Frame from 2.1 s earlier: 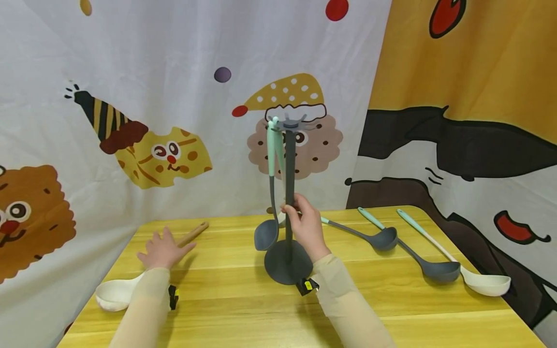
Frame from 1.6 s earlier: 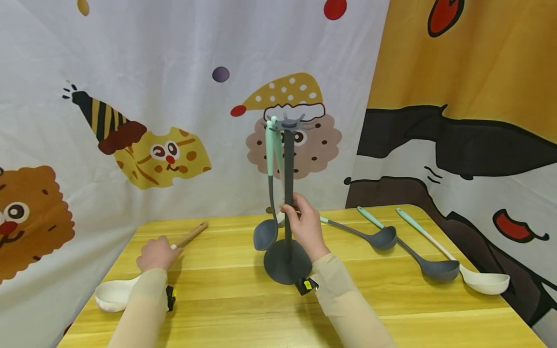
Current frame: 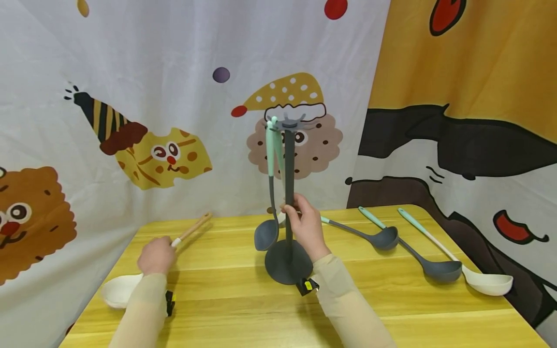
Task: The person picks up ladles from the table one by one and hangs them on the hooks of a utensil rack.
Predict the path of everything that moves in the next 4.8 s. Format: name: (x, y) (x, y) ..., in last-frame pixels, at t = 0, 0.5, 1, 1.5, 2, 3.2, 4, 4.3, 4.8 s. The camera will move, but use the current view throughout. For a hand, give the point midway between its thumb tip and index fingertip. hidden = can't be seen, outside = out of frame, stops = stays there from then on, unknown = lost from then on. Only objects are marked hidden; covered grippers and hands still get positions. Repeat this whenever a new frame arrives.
white ladle with wooden handle: (160, 257) (175, 245) (191, 235) (204, 222) (211, 214) (234, 204) (254, 204) (258, 204) (266, 204)
left hand: (173, 249) (186, 238) (197, 229) (208, 222) (215, 215) (239, 209) (260, 208) (263, 208) (270, 208)

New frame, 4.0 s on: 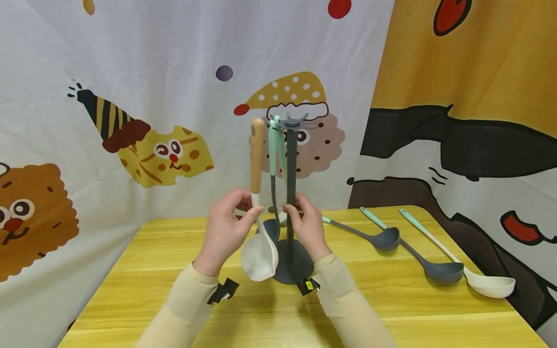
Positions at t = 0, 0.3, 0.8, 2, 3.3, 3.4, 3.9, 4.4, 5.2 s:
white ladle with wooden handle: (256, 203) (260, 203) (267, 203) (276, 203) stops
left hand: (261, 208) (265, 207) (272, 207) (281, 206) (266, 176) (265, 171) (261, 140) (265, 129) (261, 122)

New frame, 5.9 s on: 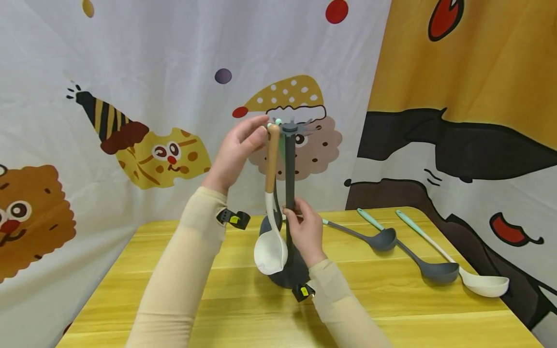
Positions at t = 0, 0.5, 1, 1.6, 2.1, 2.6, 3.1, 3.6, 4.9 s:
right hand: (287, 207) (286, 206) (285, 206) (286, 210) (292, 214) (304, 217) (307, 219) (314, 221) (325, 227)

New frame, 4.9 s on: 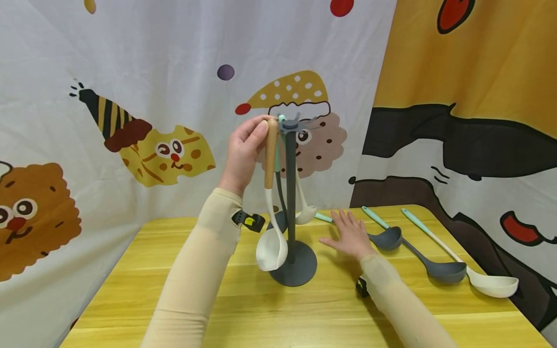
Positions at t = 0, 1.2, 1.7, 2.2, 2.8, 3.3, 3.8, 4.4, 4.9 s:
small gray ladle with mint handle: (356, 230) (356, 230) (356, 230) (355, 230) (356, 232) (350, 224) (349, 214) (342, 201) (338, 187)
right hand: (329, 226) (336, 221) (340, 224) (347, 228) (348, 229) (347, 222) (348, 214) (343, 201) (340, 190)

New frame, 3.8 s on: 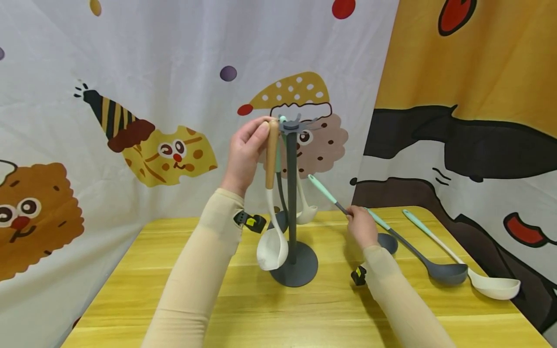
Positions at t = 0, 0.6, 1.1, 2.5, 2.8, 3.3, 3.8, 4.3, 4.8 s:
small gray ladle with mint handle: (351, 215) (344, 202) (339, 188) (335, 172) (332, 172) (328, 173) (324, 174) (319, 176) (315, 179)
right hand: (349, 215) (344, 202) (341, 191) (333, 179) (331, 180) (327, 182) (323, 183) (319, 186) (314, 189)

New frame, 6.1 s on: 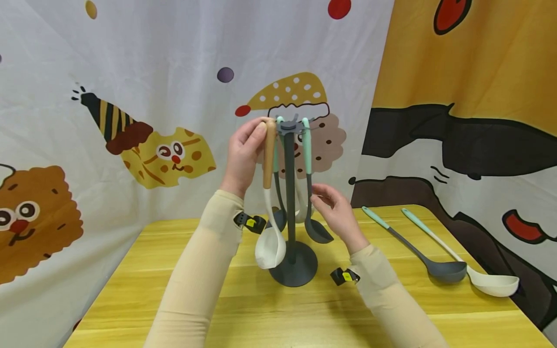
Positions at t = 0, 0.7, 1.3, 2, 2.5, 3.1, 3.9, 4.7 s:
right hand: (313, 193) (313, 195) (315, 202) (327, 212) (337, 219) (349, 224) (370, 225) (389, 226)

